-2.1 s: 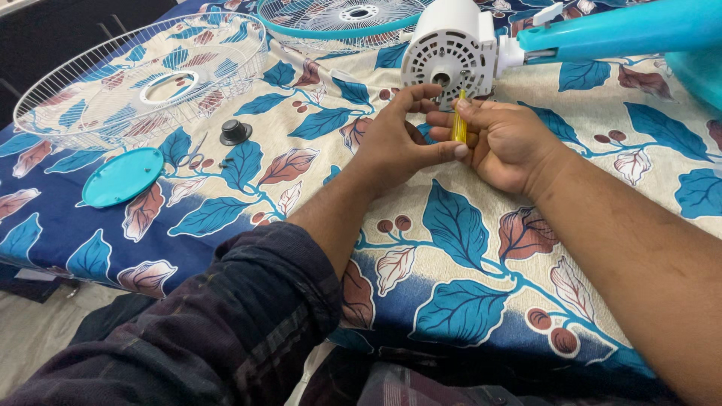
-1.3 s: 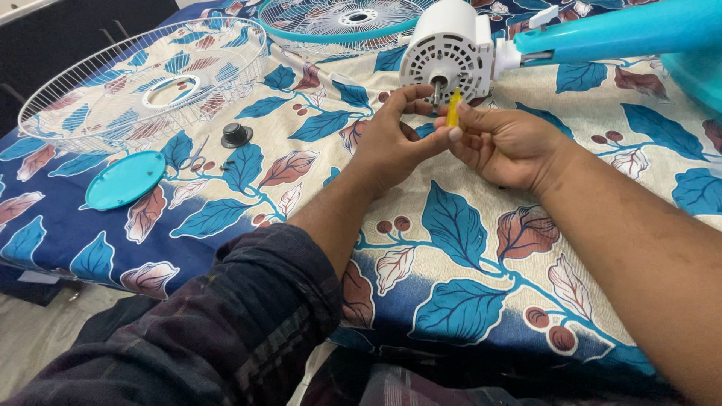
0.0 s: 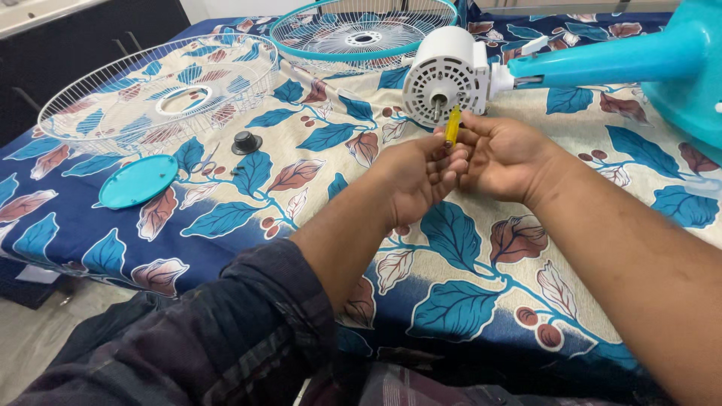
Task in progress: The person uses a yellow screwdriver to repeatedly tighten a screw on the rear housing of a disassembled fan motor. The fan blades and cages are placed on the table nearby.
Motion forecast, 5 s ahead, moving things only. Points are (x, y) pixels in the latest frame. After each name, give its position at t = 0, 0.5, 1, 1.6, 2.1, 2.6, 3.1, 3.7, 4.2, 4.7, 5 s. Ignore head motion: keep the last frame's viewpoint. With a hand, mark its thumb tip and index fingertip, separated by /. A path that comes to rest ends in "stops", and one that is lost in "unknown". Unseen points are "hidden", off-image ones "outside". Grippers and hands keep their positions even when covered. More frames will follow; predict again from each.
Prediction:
yellow screwdriver: (453, 123) (451, 126) (451, 117) (459, 135) (466, 143) (472, 138) (463, 122) (468, 117) (460, 124) (468, 123) (471, 126)
left hand: (440, 133)/(458, 148) (437, 130)/(460, 142) (435, 122)/(456, 132) (445, 143)/(457, 156) (460, 148)/(481, 164) (467, 149)/(488, 166) (460, 138)/(469, 154) (476, 137)/(455, 140) (462, 144)/(451, 130) (461, 128)/(472, 135) (465, 133)/(488, 135)
right hand: (457, 110)/(438, 130) (461, 106)/(449, 132) (470, 95)/(458, 124) (463, 114)/(455, 130) (471, 124)/(456, 132) (475, 119)/(458, 126) (472, 117)/(454, 131) (478, 97)/(463, 106) (468, 105)/(459, 111) (471, 105)/(462, 121) (471, 107)/(469, 120)

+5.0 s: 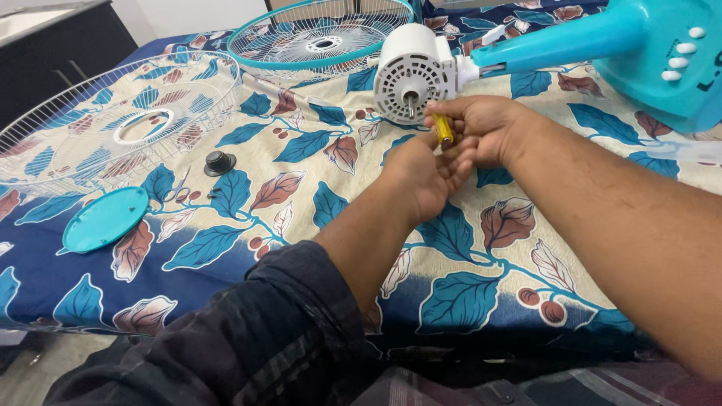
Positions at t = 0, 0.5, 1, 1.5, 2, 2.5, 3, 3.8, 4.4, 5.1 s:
yellow screwdriver: (441, 125) (446, 120) (452, 115) (454, 124) (451, 121) (443, 123) (447, 125) (461, 123) (481, 83) (464, 84)
left hand: (437, 133)/(458, 132) (444, 128)/(454, 121) (451, 119)/(461, 119) (450, 119)/(466, 118) (446, 126)/(463, 124) (430, 127)/(453, 122) (436, 127)/(453, 122) (420, 140)/(423, 136) (434, 108)/(422, 121) (433, 106)/(425, 123)
right hand: (439, 107)/(439, 120) (453, 102)/(435, 115) (460, 98)/(444, 116) (453, 105)/(444, 115) (455, 99)/(440, 112) (451, 110)/(434, 118) (445, 103)/(430, 115) (459, 107)/(437, 111) (479, 94)/(471, 81) (479, 82)/(477, 79)

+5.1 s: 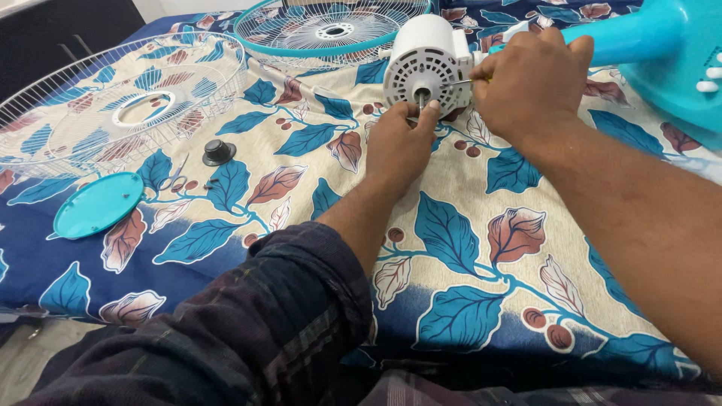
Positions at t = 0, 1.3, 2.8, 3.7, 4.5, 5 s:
yellow screwdriver: (469, 81) (462, 102) (437, 143) (442, 127) (451, 128) (447, 123)
left hand: (434, 104)/(426, 121) (438, 103)/(429, 118) (448, 176)/(435, 136) (460, 161)/(433, 139) (463, 156)/(445, 127) (462, 154)/(444, 122)
right hand: (485, 80)/(483, 77) (467, 105)/(465, 105) (431, 107)/(429, 125) (445, 115)/(426, 121) (448, 104)/(435, 119) (463, 111)/(440, 125)

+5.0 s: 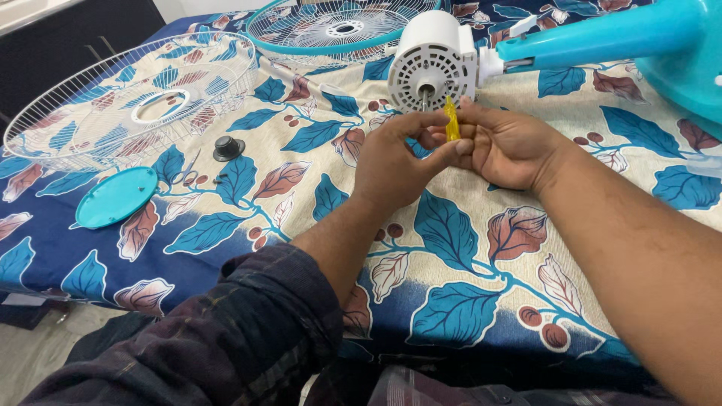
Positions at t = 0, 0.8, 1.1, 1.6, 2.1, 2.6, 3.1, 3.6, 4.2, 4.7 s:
yellow screwdriver: (451, 117) (452, 117) (450, 115) (453, 115) (453, 114) (452, 115) (452, 117) (453, 118) (452, 124) (483, 89)
left hand: (466, 149)/(448, 116) (464, 149)/(444, 118) (464, 149)/(440, 118) (466, 147)/(439, 118) (467, 145)/(437, 114) (462, 148)/(436, 116) (465, 151)/(439, 116) (464, 153)/(437, 122) (467, 160)/(440, 117) (437, 130)/(418, 129)
right hand: (469, 105)/(446, 120) (459, 107)/(442, 116) (465, 108)/(443, 117) (461, 98)/(441, 113) (470, 108)/(445, 117) (458, 98)/(442, 109) (467, 99)/(444, 114) (459, 102)/(442, 115) (455, 120)/(444, 122) (483, 95)/(489, 87)

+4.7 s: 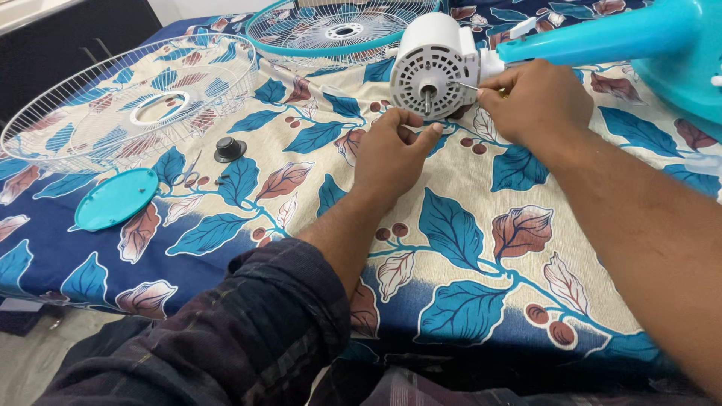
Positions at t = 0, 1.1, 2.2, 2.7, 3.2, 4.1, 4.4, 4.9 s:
yellow screwdriver: (483, 90) (454, 123) (473, 76) (477, 76) (470, 88) (445, 123) (445, 119) (445, 116)
left hand: (438, 130)/(419, 129) (440, 132)/(423, 134) (440, 129)/(423, 131) (442, 129)/(424, 131) (442, 129)/(424, 131) (459, 161)/(430, 119) (459, 152)/(429, 118) (457, 148)/(420, 121)
right hand: (483, 96)/(489, 88) (463, 128)/(470, 128) (483, 71)/(485, 57) (484, 82)/(485, 79) (470, 91)/(471, 95) (456, 107)/(431, 114) (457, 114)/(432, 113) (457, 96)/(437, 115)

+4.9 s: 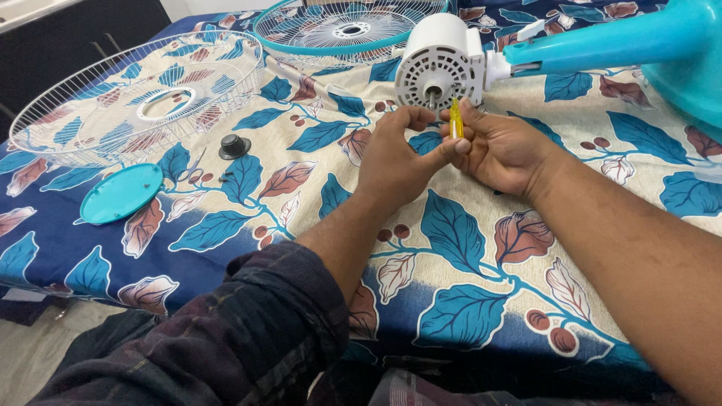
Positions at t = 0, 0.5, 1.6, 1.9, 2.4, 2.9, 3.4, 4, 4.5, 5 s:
left hand: (467, 150)/(430, 122) (466, 147)/(428, 117) (464, 141)/(423, 115) (467, 144)/(425, 115) (473, 149)/(438, 115) (471, 145)/(473, 121) (465, 141)/(442, 114) (467, 145)/(455, 115) (461, 137)/(447, 127) (457, 138)/(442, 133)
right hand: (468, 98)/(448, 116) (468, 111)/(445, 117) (465, 101)/(451, 110) (467, 103)/(451, 112) (468, 96)/(454, 108) (474, 122)/(449, 114) (469, 113)/(446, 117) (472, 101)/(448, 116) (467, 114)/(442, 116) (466, 109)/(439, 114)

